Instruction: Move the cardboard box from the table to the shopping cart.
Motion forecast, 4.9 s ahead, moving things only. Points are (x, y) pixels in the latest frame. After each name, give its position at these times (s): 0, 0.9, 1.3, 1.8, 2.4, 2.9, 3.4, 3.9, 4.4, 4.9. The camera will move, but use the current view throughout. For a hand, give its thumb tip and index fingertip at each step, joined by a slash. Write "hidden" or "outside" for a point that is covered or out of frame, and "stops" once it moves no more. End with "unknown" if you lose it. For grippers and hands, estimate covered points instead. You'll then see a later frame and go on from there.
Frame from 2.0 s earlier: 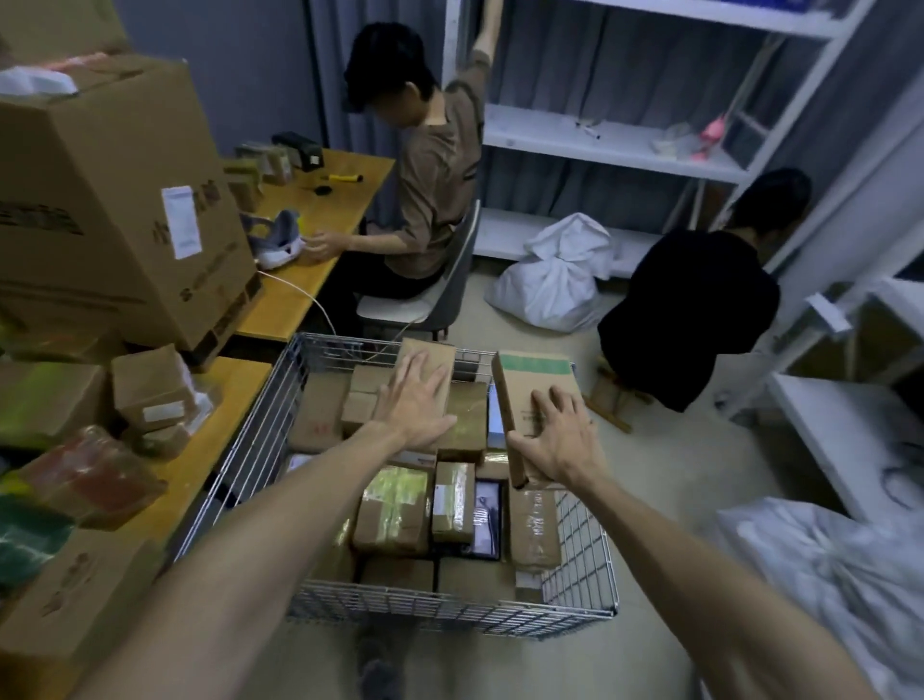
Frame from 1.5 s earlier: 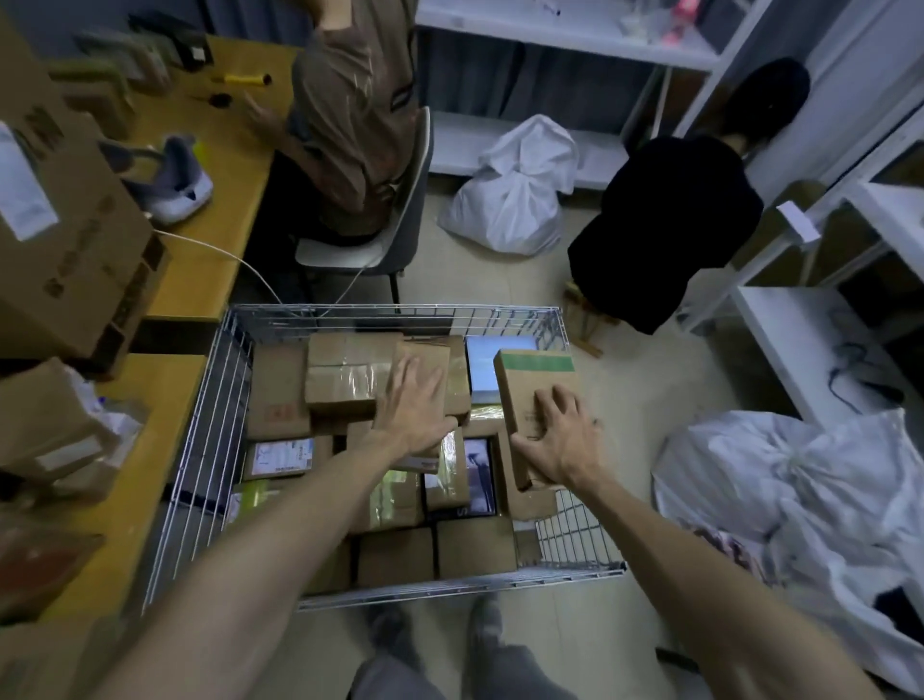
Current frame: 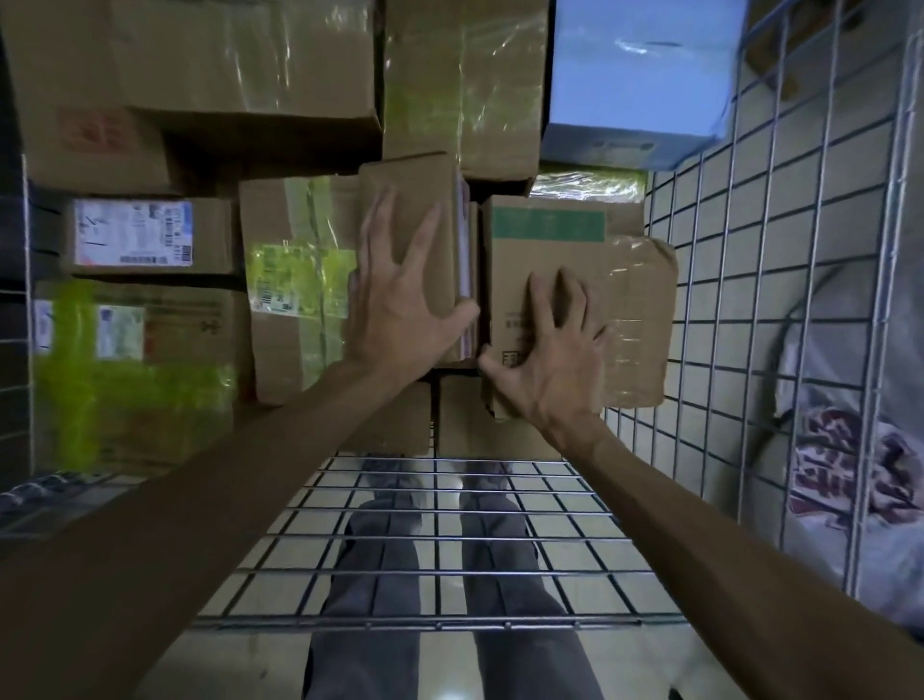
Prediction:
small plain brown cardboard box: (414, 257) (425, 257) (429, 256) (428, 252) (425, 251) (415, 250) (417, 257) (393, 258) (310, 363) (310, 363)
flat cardboard box with green stripe: (546, 303) (548, 301) (543, 302) (540, 302) (541, 301) (538, 302) (538, 303) (524, 308) stops
left hand: (469, 299)/(431, 202) (476, 305)/(451, 210) (481, 306)/(458, 210) (479, 304)/(460, 209) (480, 296)/(454, 197) (469, 284)/(432, 185) (476, 294)/(443, 192) (423, 299)/(385, 188) outside unknown
right hand: (484, 346)/(538, 274) (489, 328)/(523, 273) (495, 322)/(519, 275) (497, 327)/(518, 282) (507, 317)/(525, 273) (516, 309)/(531, 265) (511, 312)/(532, 268) (547, 361)/(570, 299) (499, 251)/(596, 53) unknown

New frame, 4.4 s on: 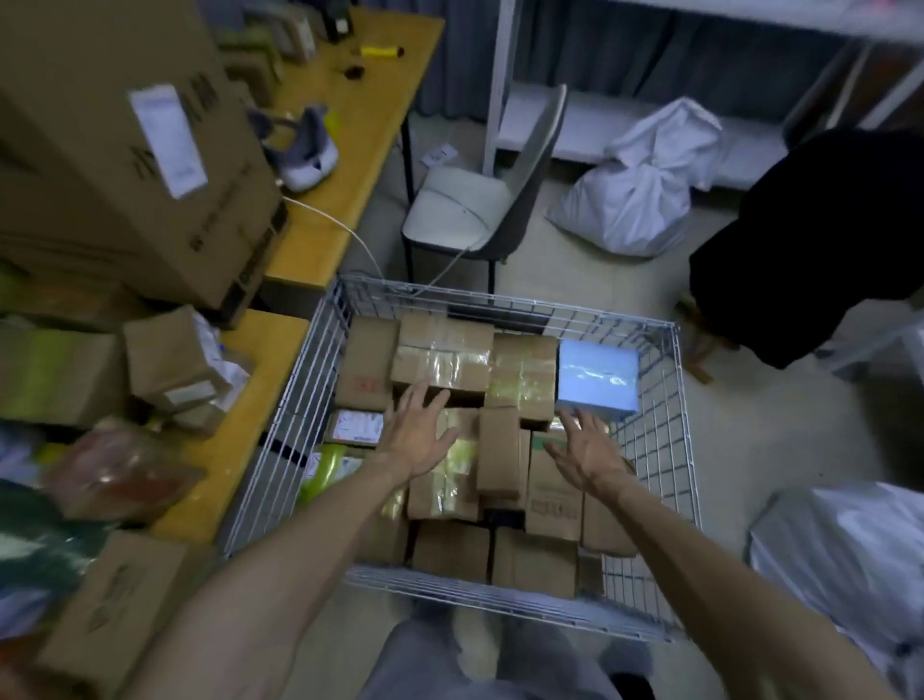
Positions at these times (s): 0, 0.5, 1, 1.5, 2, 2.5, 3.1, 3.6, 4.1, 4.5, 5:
left hand: (457, 423)/(445, 386) (308, 430)/(265, 390) outside outside outside outside outside outside outside outside outside
right hand: (544, 437)/(561, 404) (434, 366)/(434, 316) (160, 444)/(150, 363) outside outside outside outside outside outside outside outside

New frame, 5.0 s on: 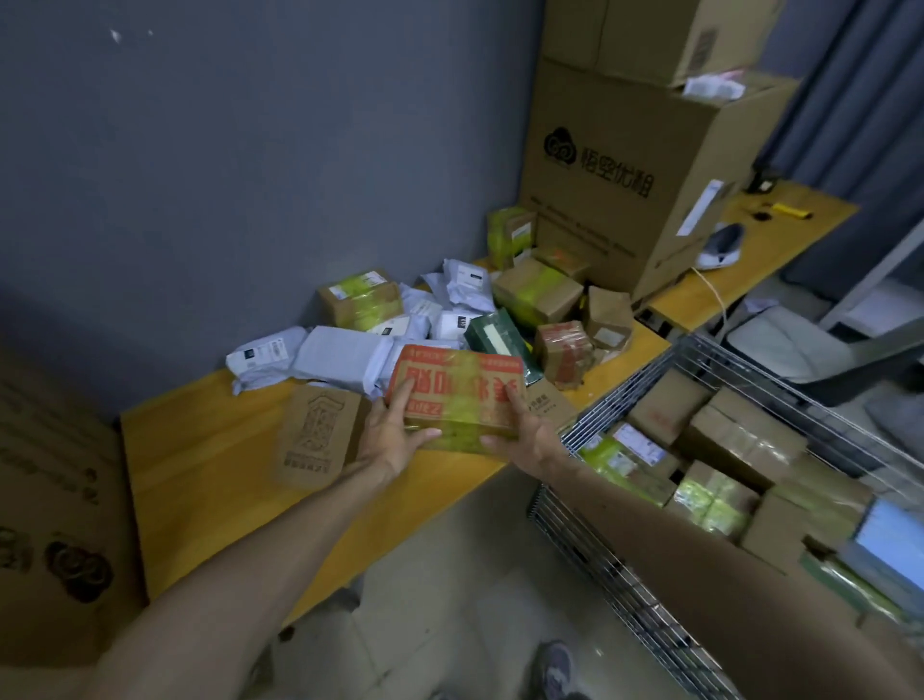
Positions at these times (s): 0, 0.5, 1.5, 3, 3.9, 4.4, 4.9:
red-printed cardboard box with yellow tape: (458, 393) (635, 393) outside (779, 611) (792, 622) (795, 625) (855, 599)
left hand: (438, 430)/(408, 379) (598, 433)/(574, 347) outside (757, 618)/(745, 557) (772, 631)/(752, 575) (769, 633)/(760, 571) (843, 616)/(830, 540)
right hand: (484, 440)/(510, 387) (664, 463)/(689, 417) outside (798, 671)/(815, 631) (835, 635)/(819, 650) unknown

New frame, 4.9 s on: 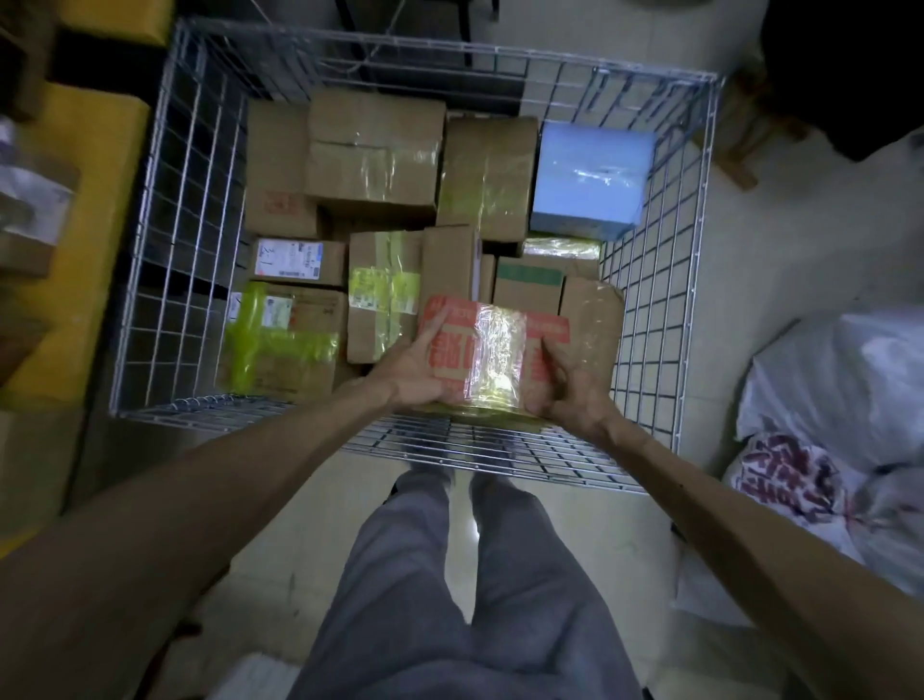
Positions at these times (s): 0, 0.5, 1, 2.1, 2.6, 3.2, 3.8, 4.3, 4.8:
red-printed cardboard box with yellow tape: (492, 357) (346, 228) (212, 162) (222, 140) (238, 151) (252, 162) (251, 156) (253, 143) (256, 129)
left hand: (473, 407)/(448, 301) (345, 313)/(291, 178) (248, 252)/(175, 148) (292, 201)/(209, 188) (295, 209)/(217, 194) (256, 205)/(253, 220) (268, 209)/(239, 224) unknown
right hand: (532, 408)/(542, 340) (407, 312)/(420, 217) (269, 155)/(269, 169) (234, 108)/(252, 105) unknown

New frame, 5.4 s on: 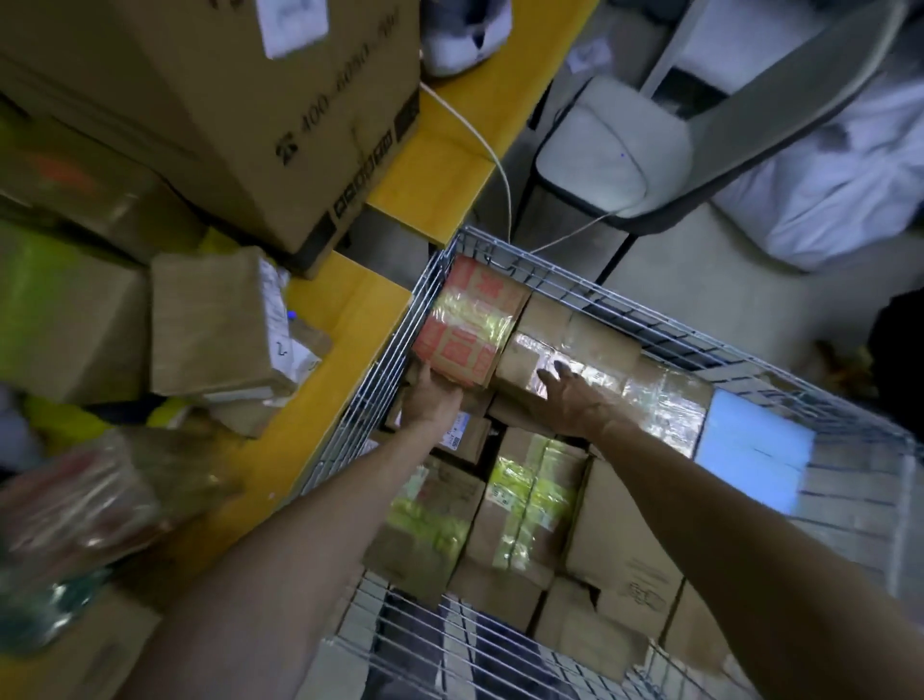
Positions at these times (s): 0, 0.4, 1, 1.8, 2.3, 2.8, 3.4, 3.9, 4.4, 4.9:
dark green box: (46, 609) (46, 609) (46, 609) (46, 609) (46, 609) (46, 609) outside outside outside outside
left hand: (465, 385)/(436, 356) (439, 447)/(421, 393) outside unknown
right hand: (532, 397)/(542, 367) (544, 431)/(557, 384) (374, 549)/(380, 402) unknown

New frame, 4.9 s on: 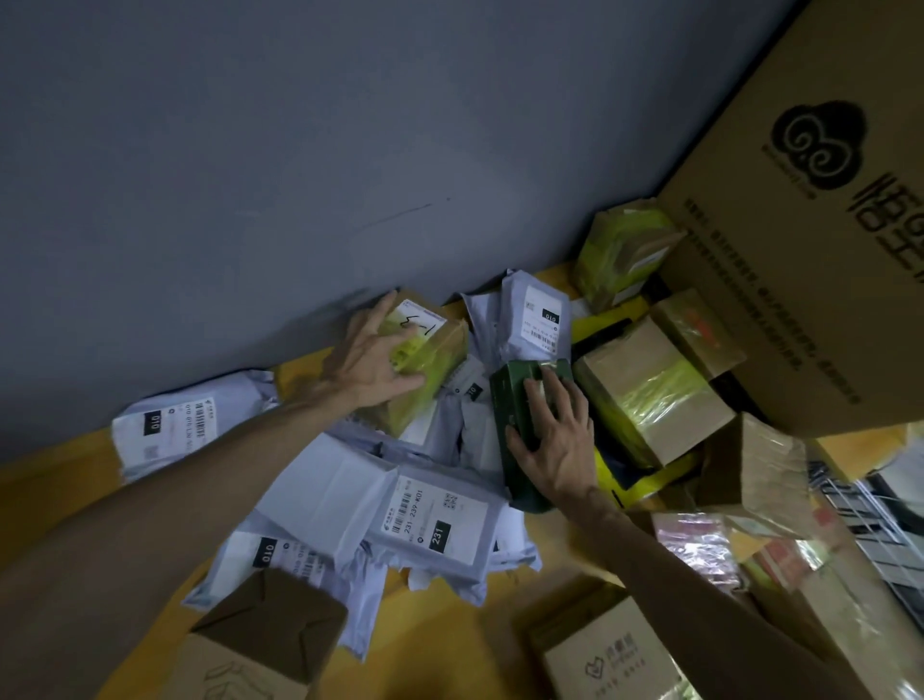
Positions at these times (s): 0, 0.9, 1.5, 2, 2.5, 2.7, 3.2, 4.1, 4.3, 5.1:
small yellow-taped box with white label: (407, 361) (437, 367) (463, 403) (605, 512) outside outside outside outside outside outside
dark green box: (540, 433) (602, 427) (685, 492) outside outside outside outside outside outside outside
left hand: (424, 382)/(419, 331) (474, 406)/(447, 326) (533, 486)/(481, 369) (677, 646)/(650, 488) outside outside outside outside outside outside
right hand: (507, 428)/(528, 385) (576, 437)/(603, 377) (638, 487)/(681, 406) outside outside outside outside outside outside outside

